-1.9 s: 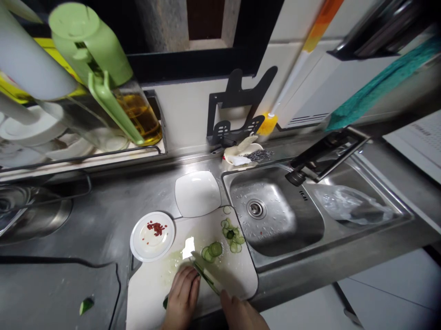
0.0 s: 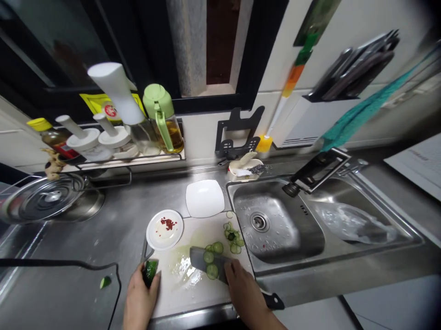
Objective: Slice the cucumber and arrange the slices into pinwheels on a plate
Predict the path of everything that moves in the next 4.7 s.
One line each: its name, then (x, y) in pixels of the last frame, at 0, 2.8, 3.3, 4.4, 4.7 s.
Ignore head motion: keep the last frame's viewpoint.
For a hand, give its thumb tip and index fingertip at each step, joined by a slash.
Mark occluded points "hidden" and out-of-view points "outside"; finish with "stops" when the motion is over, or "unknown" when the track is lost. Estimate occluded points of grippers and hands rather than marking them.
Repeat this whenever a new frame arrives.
kitchen knife: (212, 264) (206, 274) (206, 274) (217, 282) (219, 283)
long dark green cucumber: (147, 276) (144, 287) stops
round cucumber slice: hidden (190, 261) (190, 262) (178, 257) (176, 256)
left hand: (155, 271)/(143, 261) (182, 260)/(186, 267) (183, 260)/(187, 265) (180, 254)/(183, 247) (204, 255)/(209, 248)
right hand: (237, 280)/(225, 268) (228, 302)/(215, 293) (224, 303)/(214, 289) (252, 320)/(233, 306) (252, 322)/(233, 311)

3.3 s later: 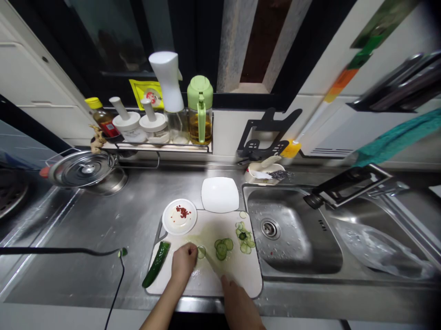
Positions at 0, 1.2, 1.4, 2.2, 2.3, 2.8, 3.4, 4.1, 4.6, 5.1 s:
kitchen knife: (214, 267) (225, 277) (226, 278) (225, 277) (226, 278) (221, 273) (220, 272) (222, 279) (223, 281) (224, 283)
round cucumber slice: (201, 252) (190, 245) (187, 244) (187, 244) (187, 244) (187, 244) (187, 244) hidden hidden hidden
round cucumber slice: hidden hidden hidden (212, 252) (208, 253) (206, 255) (206, 254) (191, 247) (188, 245) (187, 244)
left hand: (194, 249)/(197, 254) (192, 242)/(195, 237) (215, 249)/(220, 243) (205, 250)/(210, 248) (202, 253)/(206, 250) (198, 252)/(202, 257) (198, 252)/(202, 257) (185, 246)/(188, 251) (186, 244)/(188, 243) (214, 255)/(216, 255)
right hand: (231, 297)/(221, 282) (257, 320)/(238, 302) (257, 322)/(238, 307) (256, 323)/(236, 305) (256, 322)/(237, 306) (242, 303)/(227, 289) (230, 302)/(224, 288) (243, 322)/(231, 303) (246, 325)/(231, 305) outside/(231, 312)

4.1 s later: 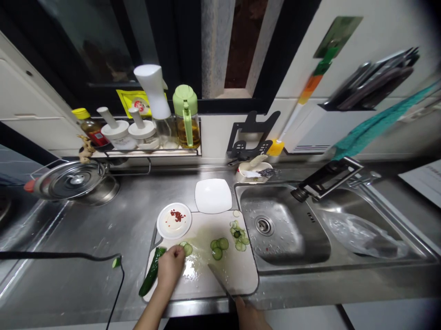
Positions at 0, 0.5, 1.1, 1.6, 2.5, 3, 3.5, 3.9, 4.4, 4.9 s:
kitchen knife: (220, 279) (220, 280) (222, 282) (222, 282) hidden hidden (217, 273) (216, 269) (215, 269) (220, 277)
round cucumber slice: hidden (217, 254) (217, 254) (218, 254) (204, 251) (205, 253) (201, 256) (201, 256) (201, 255) (198, 252)
left hand: (181, 249)/(184, 254) (181, 247)/(183, 245) (210, 255)/(212, 255) (211, 256)/(214, 257) (198, 249)/(202, 252) (200, 252)/(203, 254) (195, 253)/(198, 257) (194, 252)/(198, 256) (194, 252)/(198, 256) (193, 250)/(196, 253)
right hand: (241, 318)/(229, 301) (244, 320)/(229, 303) (245, 326)/(229, 310) (245, 324)/(231, 310) unknown

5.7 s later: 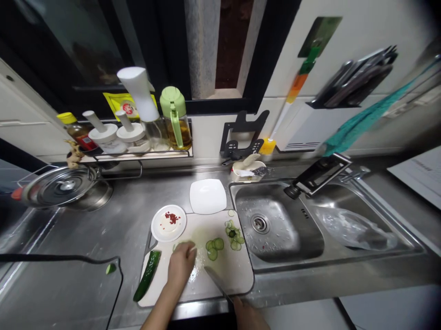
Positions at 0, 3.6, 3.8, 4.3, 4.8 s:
left hand: (192, 249)/(194, 246) (176, 246)/(179, 244) (199, 244)/(200, 247) (213, 246)/(215, 244) (214, 246)/(217, 246)

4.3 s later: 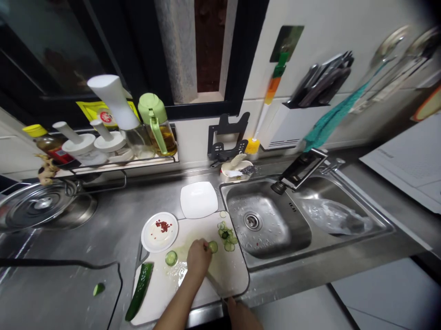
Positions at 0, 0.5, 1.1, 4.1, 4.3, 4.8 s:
kitchen knife: (216, 286) (216, 286) (212, 277) (214, 284) (214, 283) (212, 280)
round cucumber slice: hidden hidden (192, 260) (170, 256) stops
left hand: (207, 249)/(208, 247) (208, 249)/(210, 249) (185, 261)/(189, 263) (206, 248)/(207, 245) (206, 248)/(209, 246) (188, 257)/(192, 260)
right hand: (242, 318)/(227, 305) (241, 315)/(227, 307) (223, 311)/(225, 300) (222, 315)/(225, 301) unknown

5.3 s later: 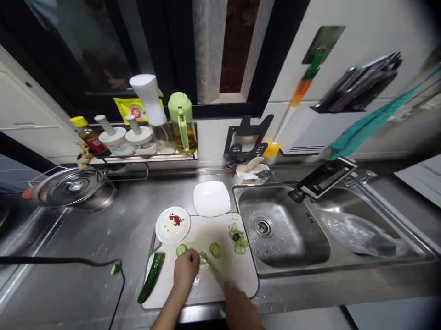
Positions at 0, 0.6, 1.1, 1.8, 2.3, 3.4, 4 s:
kitchen knife: (216, 272) (214, 271) (220, 279) (221, 281) (224, 284) (219, 276) hidden
round cucumber slice: (202, 258) (202, 257) (195, 255) (187, 252) (181, 250) stops
round cucumber slice: (215, 250) (215, 250) (215, 250) (215, 250) (215, 250) (203, 257) (202, 256)
left hand: (194, 255)/(199, 259) (195, 255)/(199, 259) (190, 252)/(192, 257) (187, 248)/(190, 246) (210, 254)/(212, 252) (195, 256)/(200, 250) (194, 254)/(197, 248)
right hand: (231, 304)/(223, 288) (223, 304)/(221, 288) (248, 318)/(233, 303) (245, 319)/(234, 303) (233, 318)/(236, 303) (230, 307)/(230, 296) unknown

